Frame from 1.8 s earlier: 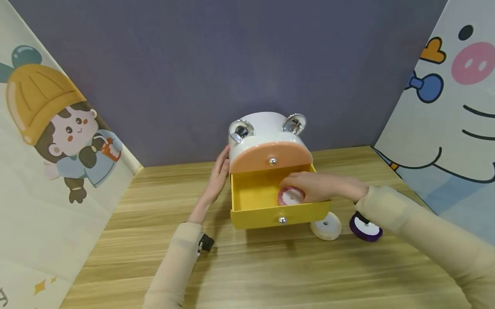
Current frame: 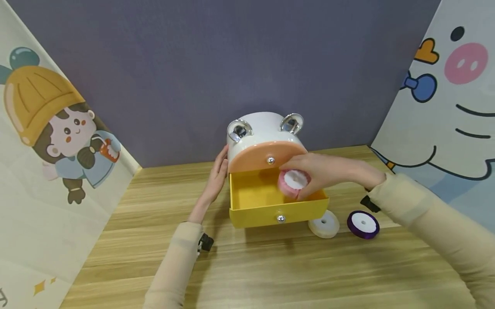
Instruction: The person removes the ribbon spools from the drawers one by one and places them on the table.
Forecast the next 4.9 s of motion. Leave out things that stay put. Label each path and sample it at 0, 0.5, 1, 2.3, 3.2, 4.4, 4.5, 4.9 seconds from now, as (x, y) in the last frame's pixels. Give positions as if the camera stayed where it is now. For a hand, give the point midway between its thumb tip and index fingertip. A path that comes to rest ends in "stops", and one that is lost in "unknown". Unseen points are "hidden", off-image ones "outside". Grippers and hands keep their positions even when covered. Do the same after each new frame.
pink ribbon spool: (294, 182) (308, 176) (329, 174) (354, 218) (338, 256) (334, 261) stops
right hand: (291, 186) (305, 181) (324, 178) (351, 224) (334, 261) (330, 266) (330, 265) (324, 259)

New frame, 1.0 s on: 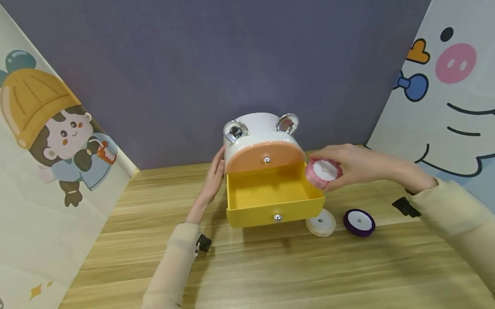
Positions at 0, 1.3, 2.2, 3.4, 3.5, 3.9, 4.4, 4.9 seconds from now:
pink ribbon spool: (324, 173) (350, 216) (334, 253) (330, 258) stops
right hand: (319, 177) (347, 222) (330, 259) (326, 263) (326, 263) (320, 257) (291, 239) (282, 225)

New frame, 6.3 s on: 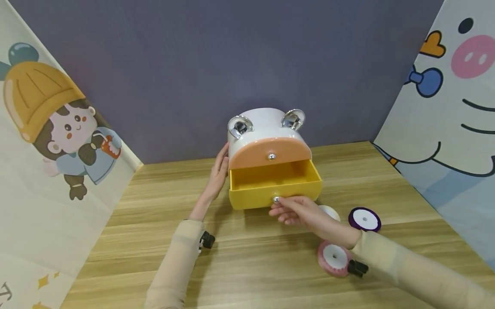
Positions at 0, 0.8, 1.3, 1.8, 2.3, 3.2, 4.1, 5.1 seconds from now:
yellow drawer: (275, 186) (272, 180) (273, 179) (271, 176) stops
right hand: (277, 205) (274, 192) (273, 187) (272, 184) (272, 181) (274, 187) (272, 198) (271, 201)

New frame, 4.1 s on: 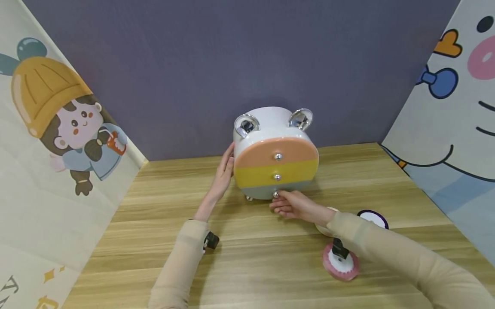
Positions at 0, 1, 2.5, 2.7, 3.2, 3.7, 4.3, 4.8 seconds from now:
gray-green drawer: (275, 190) (276, 192) (279, 206) (280, 208) stops
right hand: (277, 199) (276, 202) (279, 225) (279, 229) (280, 232) (282, 240) (282, 202) (278, 206)

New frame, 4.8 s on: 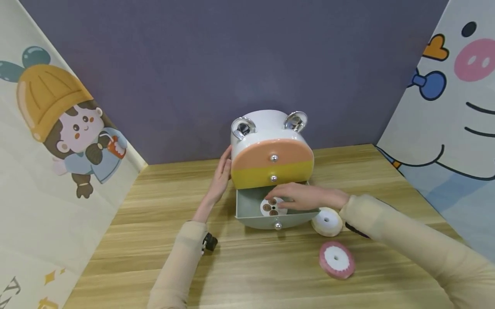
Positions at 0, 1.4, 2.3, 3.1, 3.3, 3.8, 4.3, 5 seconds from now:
white spool with brown circles: (274, 208) (273, 208) (284, 202) (311, 197) (322, 201) (352, 215) (372, 237) (385, 254)
right hand: (274, 206) (274, 208) (286, 202) (311, 200) (321, 204) (349, 219) (372, 242) (382, 260)

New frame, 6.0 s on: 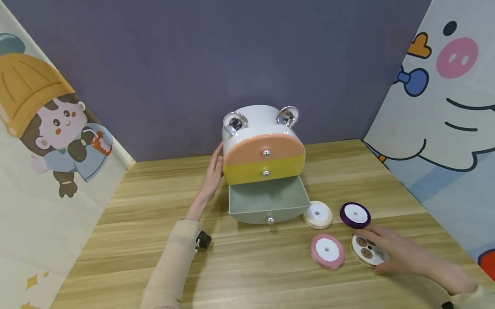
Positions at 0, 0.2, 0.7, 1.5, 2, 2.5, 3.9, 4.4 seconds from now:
gray-green drawer: (269, 206) (269, 206) (269, 206) (269, 206) (269, 206) (269, 202) (265, 189) (265, 186)
right hand: (367, 255) (367, 256) (346, 243) (274, 235) (270, 226) (270, 221) (266, 200) (266, 195)

